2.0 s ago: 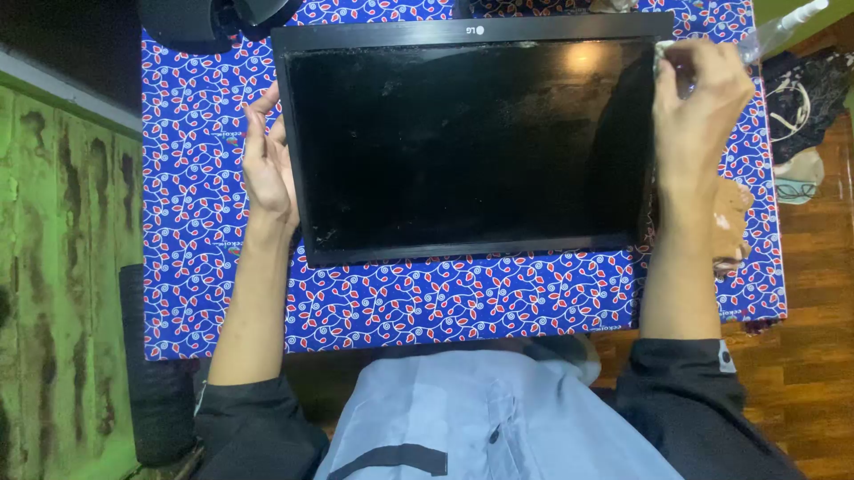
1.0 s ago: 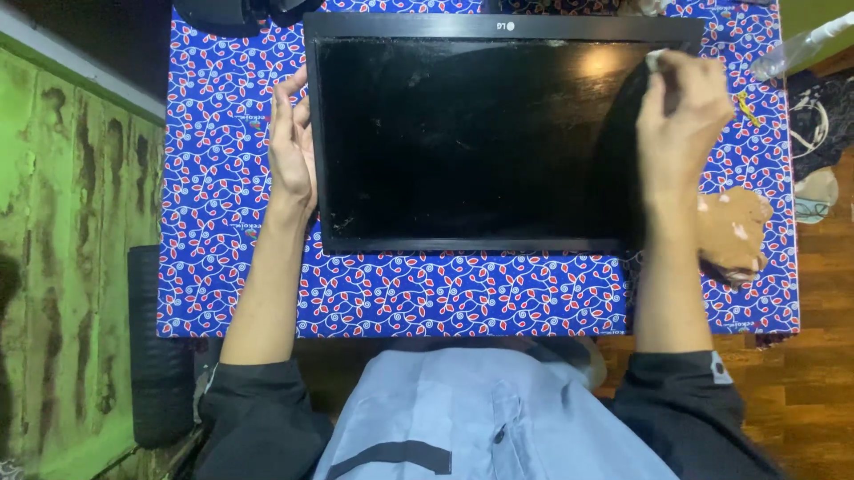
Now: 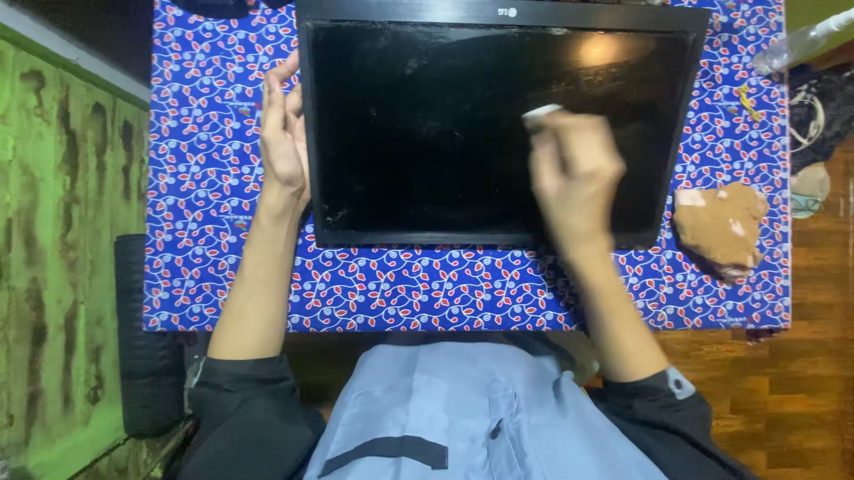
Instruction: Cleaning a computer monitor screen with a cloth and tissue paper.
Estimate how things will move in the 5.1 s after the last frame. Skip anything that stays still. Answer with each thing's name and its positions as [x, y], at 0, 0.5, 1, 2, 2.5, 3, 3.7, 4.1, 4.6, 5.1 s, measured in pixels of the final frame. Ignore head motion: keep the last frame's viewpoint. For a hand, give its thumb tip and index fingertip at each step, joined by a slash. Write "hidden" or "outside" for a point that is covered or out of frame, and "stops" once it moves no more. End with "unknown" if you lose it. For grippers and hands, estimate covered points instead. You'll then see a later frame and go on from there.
small wad of white tissue paper: [540, 116] [675, 89] [404, 180] [497, 84] [489, 60] [612, 45] [397, 40] [339, 78] [316, 28] [302, 90]
right hand: [545, 136]/[543, 121] [678, 108]/[682, 92] [436, 199]/[421, 173] [515, 106]/[509, 91] [502, 94]/[485, 65] [616, 67]/[613, 48] [414, 65]/[398, 50] [364, 95]/[340, 83] [328, 35]/[318, 22] [323, 90]/[307, 82]

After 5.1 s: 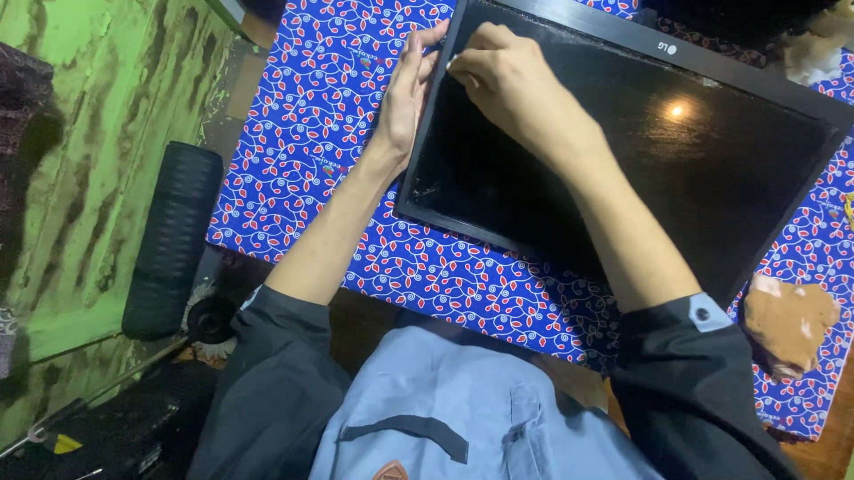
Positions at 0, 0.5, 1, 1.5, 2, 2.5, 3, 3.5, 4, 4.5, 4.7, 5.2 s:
small wad of white tissue paper: [452, 63] [453, 55] [453, 47] [507, 25] [498, 76] [452, 154] [500, 144] [600, 171] [590, 184] [437, 187] [524, 204] [431, 193]
right hand: [471, 69]/[462, 57] [453, 94]/[444, 83] [474, 63]/[458, 53] [523, 50]/[511, 34] [514, 109]/[495, 90] [472, 188]/[449, 169] [513, 179]/[496, 152] [602, 187]/[609, 171] [578, 204]/[588, 175] [436, 203]/[437, 187] [517, 208]/[517, 195] [449, 211]/[433, 192]

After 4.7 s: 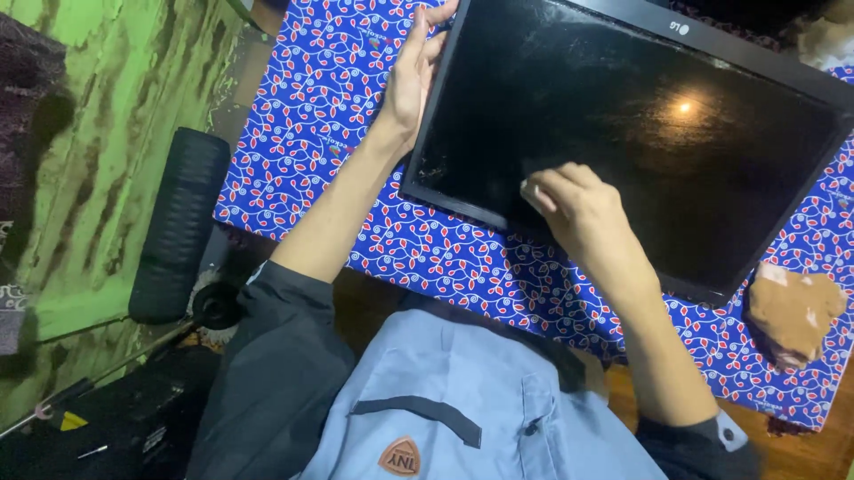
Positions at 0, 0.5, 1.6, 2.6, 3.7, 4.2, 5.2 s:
small wad of white tissue paper: [534, 191] [441, 177] [735, 265] [683, 263] [791, 234] [678, 278] [757, 289]
left hand: [415, 19]/[462, 0] [414, 17]/[463, 3] [458, 53]/outside [548, 264]/[610, 199] [549, 265]/[611, 187] [557, 265]/[616, 192] [552, 263]/[610, 188]
right hand: [527, 194]/[527, 181] [458, 195]/[443, 176] [738, 282]/[746, 271] [702, 303]/[693, 270] [790, 240]/[795, 245] [690, 288]/[700, 284] [750, 309]/[762, 299]

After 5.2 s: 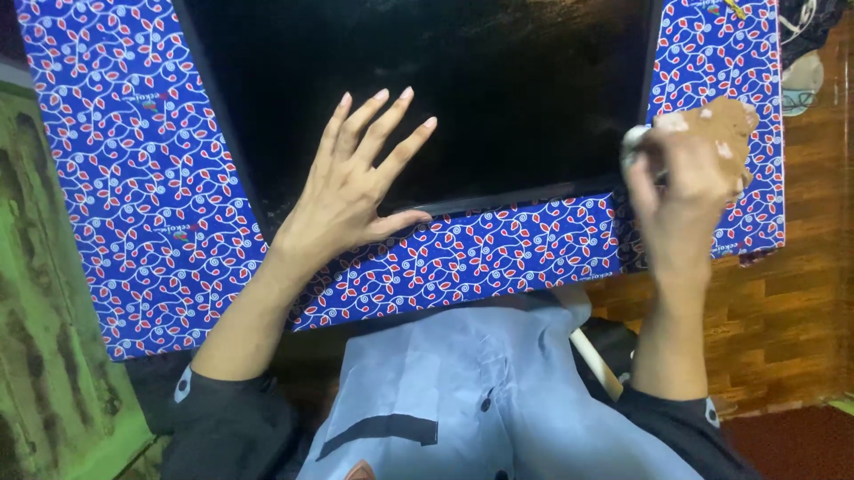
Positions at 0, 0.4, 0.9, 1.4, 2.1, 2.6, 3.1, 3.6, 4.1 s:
small wad of white tissue paper: [635, 140] [624, 159] [624, 169] [591, 195] [639, 173] [626, 172] [624, 150] [605, 155] [591, 163]
right hand: [638, 164]/[643, 149] [627, 166]/[635, 159] [620, 171]/[628, 160] [604, 182]/[605, 170] [644, 177]/[652, 157] [626, 187]/[630, 163] [630, 169]/[637, 155] [614, 173]/[615, 163] [602, 178]/[603, 160]

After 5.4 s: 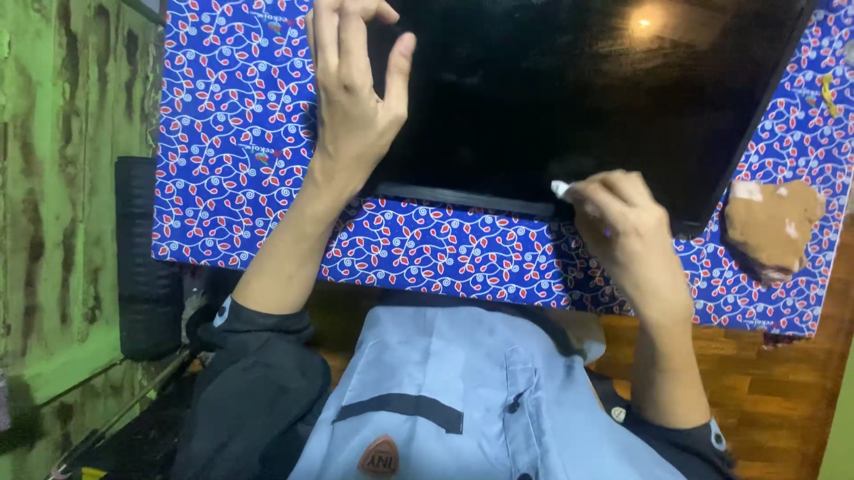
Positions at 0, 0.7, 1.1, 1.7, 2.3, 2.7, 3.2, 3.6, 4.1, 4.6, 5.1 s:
small wad of white tissue paper: [560, 189] [556, 175] [431, 153] [403, 164] [417, 181] [441, 182] [400, 173] [374, 182] [375, 176] [351, 96] [354, 122]
left hand: [403, 30]/[386, 19] [401, 39]/outside [390, 34]/outside [386, 33]/outside [364, 28]/outside [357, 21]/outside [347, 27]/outside [344, 23]/outside [340, 27]/outside [349, 30]/outside [345, 27]/outside
right hand: [581, 203]/[574, 179] [557, 204]/[560, 171] [456, 179]/[437, 152] [443, 187]/[414, 162] [452, 190]/[417, 178] [483, 193]/[440, 180] [446, 185]/[403, 171] [416, 179]/[374, 170] [413, 175]/[379, 167] [369, 124]/[348, 104] [377, 145]/[351, 121]

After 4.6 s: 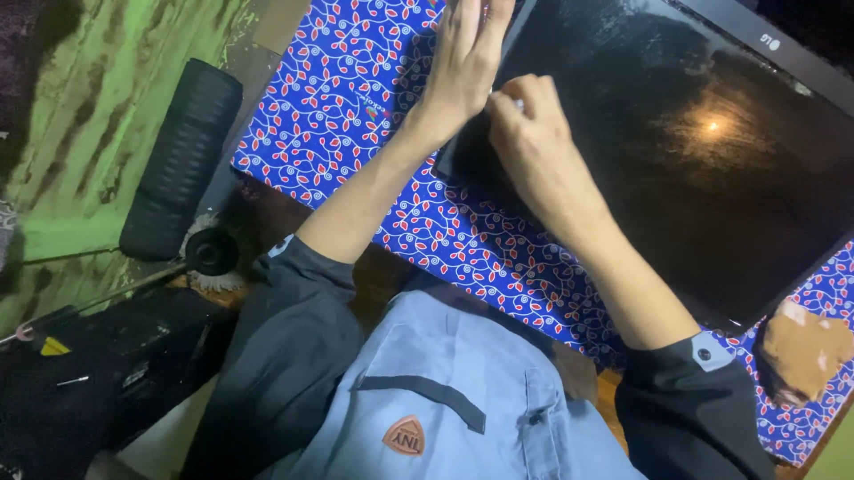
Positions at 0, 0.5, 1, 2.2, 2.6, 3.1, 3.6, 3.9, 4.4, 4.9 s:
small wad of white tissue paper: [496, 97] [486, 121] [450, 156] [451, 160] [461, 167] [479, 172] [499, 178] [492, 168] [450, 162] hidden
left hand: [498, 37]/outside [494, 33]/outside [498, 29]/outside [507, 28]/outside [505, 24]/outside [521, 20]/outside [511, 21]/outside [517, 20]/outside stops
right hand: [499, 128]/[491, 102] [495, 149]/[484, 119] [460, 181]/[450, 158] [452, 192]/[459, 162] [459, 190]/[442, 162] [485, 201]/[478, 185] [506, 175]/[500, 169] [486, 186]/[484, 166] [456, 170]/[445, 146] [455, 166]/[444, 149]

